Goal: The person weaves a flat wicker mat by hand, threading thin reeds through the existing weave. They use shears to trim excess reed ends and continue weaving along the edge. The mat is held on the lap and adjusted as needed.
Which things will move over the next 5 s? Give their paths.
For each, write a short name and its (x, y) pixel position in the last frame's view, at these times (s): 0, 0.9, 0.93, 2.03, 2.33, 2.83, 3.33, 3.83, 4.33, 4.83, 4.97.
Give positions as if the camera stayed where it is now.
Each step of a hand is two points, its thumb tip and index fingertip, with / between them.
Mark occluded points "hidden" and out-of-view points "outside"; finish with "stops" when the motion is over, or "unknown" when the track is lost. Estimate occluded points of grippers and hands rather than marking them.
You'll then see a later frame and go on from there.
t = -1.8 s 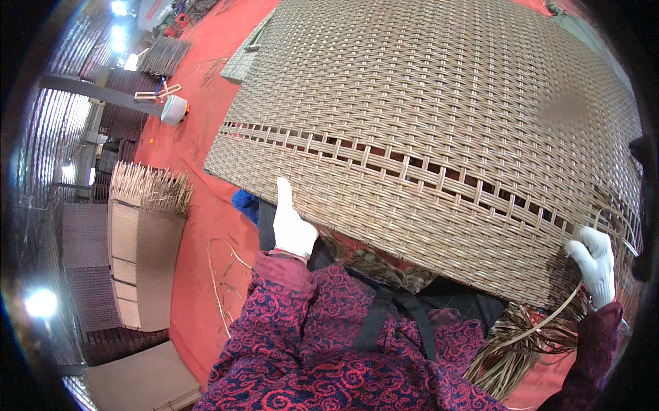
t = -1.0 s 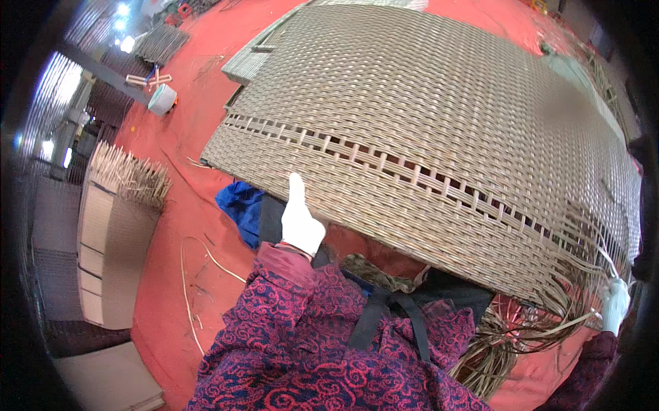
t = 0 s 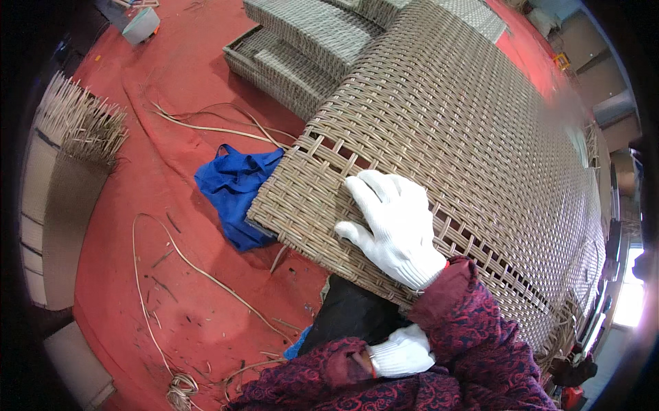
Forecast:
brown woven wicker panel: (463, 164) (451, 155) (451, 156) (476, 184) (478, 195) (482, 189) (478, 175) (454, 161) (445, 155) (492, 202) (491, 204)
left hand: (433, 351)/(425, 347) (303, 141)/(303, 139) (302, 140)/(303, 138) (327, 170)/(323, 152) (322, 171)/(311, 157) (324, 164)/(314, 152) (277, 153)/(294, 142) (288, 143)/(298, 141) (295, 148)/(300, 148) (354, 206)/(373, 185) (407, 232)/(421, 222)
right hand: (343, 230)/(351, 181) (347, 216)/(359, 182) (347, 215)/(358, 182) (343, 219)/(365, 190) (341, 217)/(364, 183) (393, 261)/(415, 222) (405, 261)/(430, 213) (313, 210)/(323, 156) (308, 212)/(314, 161) (418, 285)/(447, 241) (430, 281)/(458, 247)

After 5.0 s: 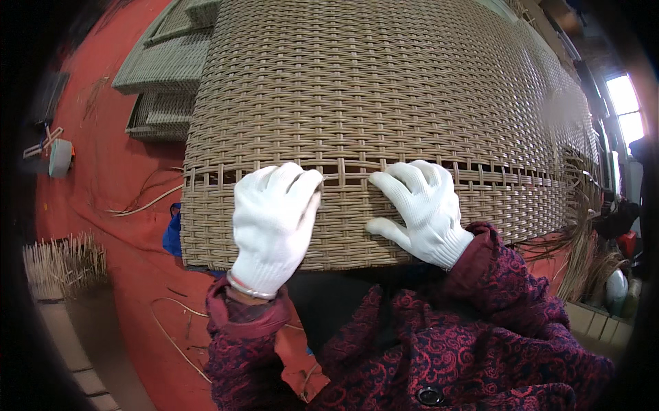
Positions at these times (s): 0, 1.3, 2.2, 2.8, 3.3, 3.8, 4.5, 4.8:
brown woven wicker panel: (386, 113) (445, 117) (457, 121) (479, 123) (480, 119) (493, 117) (493, 127) (498, 129)
left hand: (310, 197)/(312, 181) (408, 177)/(417, 170) (403, 163)/(411, 159) (398, 161)/(407, 157) (390, 162)/(398, 157) (382, 161)/(391, 156) (417, 165)/(424, 160) (490, 199)/(503, 184)
right hand: (372, 228)/(377, 179) (435, 208)/(452, 179) (487, 202)/(503, 177) (509, 210)/(528, 184) (505, 198)/(518, 174) (534, 195)/(548, 181) (516, 205)/(532, 181) (510, 204)/(526, 179)

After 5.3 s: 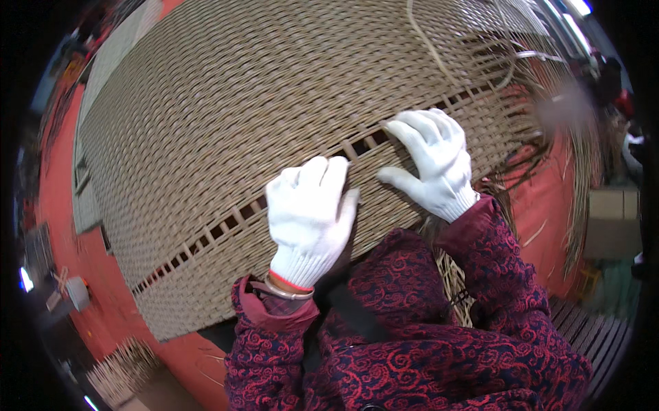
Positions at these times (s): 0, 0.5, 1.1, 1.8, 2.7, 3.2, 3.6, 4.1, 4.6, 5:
brown woven wicker panel: (278, 113) (234, 147) (215, 132) (146, 215) (151, 216) stops
blue fabric bag: hidden (199, 324) (199, 324) (188, 306) (191, 343) (246, 366) (253, 364) (269, 334) (277, 335) (278, 340)
left hand: (351, 192)/(343, 165) (356, 189)/(340, 170) (232, 319)/(204, 308) (197, 303)/(184, 300) (233, 362)/(226, 360) (272, 367)/(264, 364) (275, 365)/(274, 354) (284, 307)/(286, 307) (313, 322)/(312, 319) (316, 331)/(312, 326)
right hand: (384, 172)/(395, 128) (365, 172)/(360, 138) (378, 127)/(379, 100) (211, 277)/(184, 247) (225, 362)/(201, 365) (260, 342)/(261, 338) (268, 343)/(269, 339) (272, 348)/(271, 345) (260, 337)/(265, 333) (260, 336)/(264, 332)

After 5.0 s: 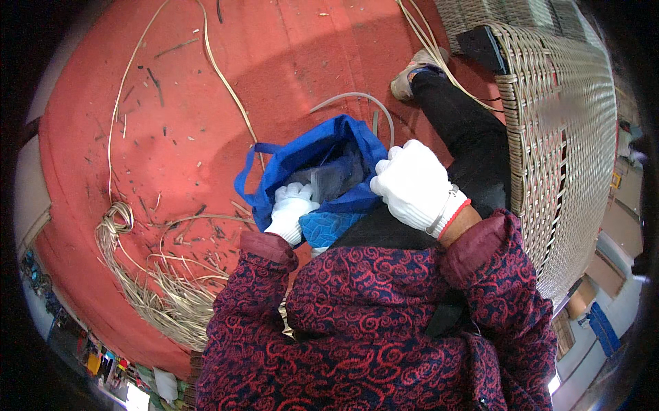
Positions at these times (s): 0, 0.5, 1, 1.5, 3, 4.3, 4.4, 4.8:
brown woven wicker panel: (575, 154) (575, 154) (575, 154) (575, 154) (575, 154) (564, 135) (558, 136) (549, 137)
blue fabric bag: (314, 170) (313, 167) (323, 172) (331, 171) (308, 92) stops
metal weaving tool with orange loop: hidden hidden hidden hidden (339, 194) (583, 190) stops
bunch of long tan reeds: (435, 53) (435, 53) (435, 53) (435, 53) (435, 53) (435, 53) (435, 53) outside
left hand: (315, 209)/(311, 196) (333, 201)/(330, 203) (331, 175)/(325, 175) (341, 173)/(335, 173) (296, 169)/(322, 159) (480, 66)/(479, 64) (472, 68)/(470, 63) (453, 71)/(448, 59)
right hand: (384, 187)/(387, 191) (382, 190)/(386, 193) (378, 194)/(384, 196) (372, 201)/(381, 199) (353, 174)/(356, 121) (566, 186)/(587, 159) (558, 171)/(580, 141) (547, 162)/(566, 134)

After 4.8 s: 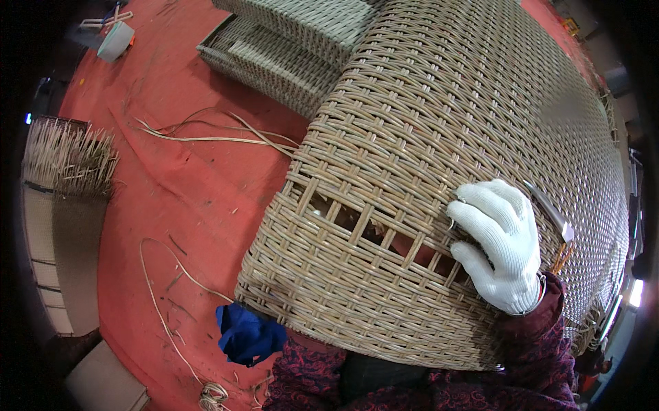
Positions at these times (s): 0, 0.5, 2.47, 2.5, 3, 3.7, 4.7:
brown woven wicker panel: (474, 164) (481, 157) (489, 150) (489, 150) (492, 149) (492, 152) (497, 141)
left hand: (317, 234)/(317, 208) (317, 236)/(314, 212) (333, 206)/(327, 184) (333, 206)/(326, 184) (332, 206)/(324, 183) (332, 205)/(324, 181) (330, 203)/(320, 179)
right hand: (460, 251)/(456, 209) (462, 245)/(457, 207) (388, 215)/(364, 174) (388, 215)/(364, 173) (390, 216)/(361, 176) (391, 218)/(364, 181) (395, 214)/(367, 180)

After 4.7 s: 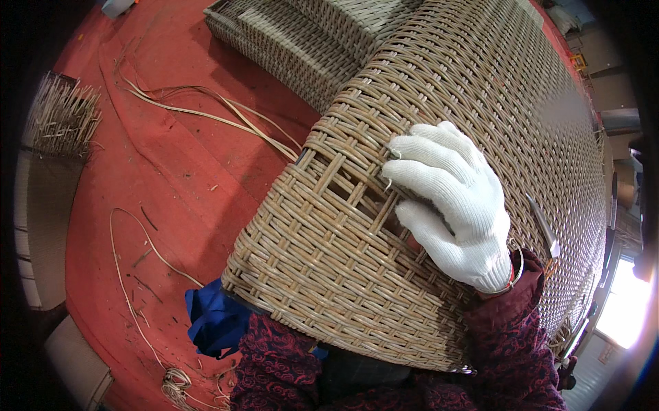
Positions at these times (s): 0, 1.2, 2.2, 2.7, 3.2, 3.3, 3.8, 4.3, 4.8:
brown woven wicker panel: (489, 154) (456, 145) stops
bunch of long tan reeds: (221, 120) (527, 187) (538, 188) (589, 312) (605, 270) (606, 269) (622, 268) (372, 257) (372, 213)
left hand: (322, 191)/(314, 164) (598, 115)/(616, 80) (92, 187)/(82, 176) (543, 276)/(566, 243) (601, 95)/(606, 84) unknown
right hand: (409, 209)/(392, 170) (441, 267)/(360, 167) unknown

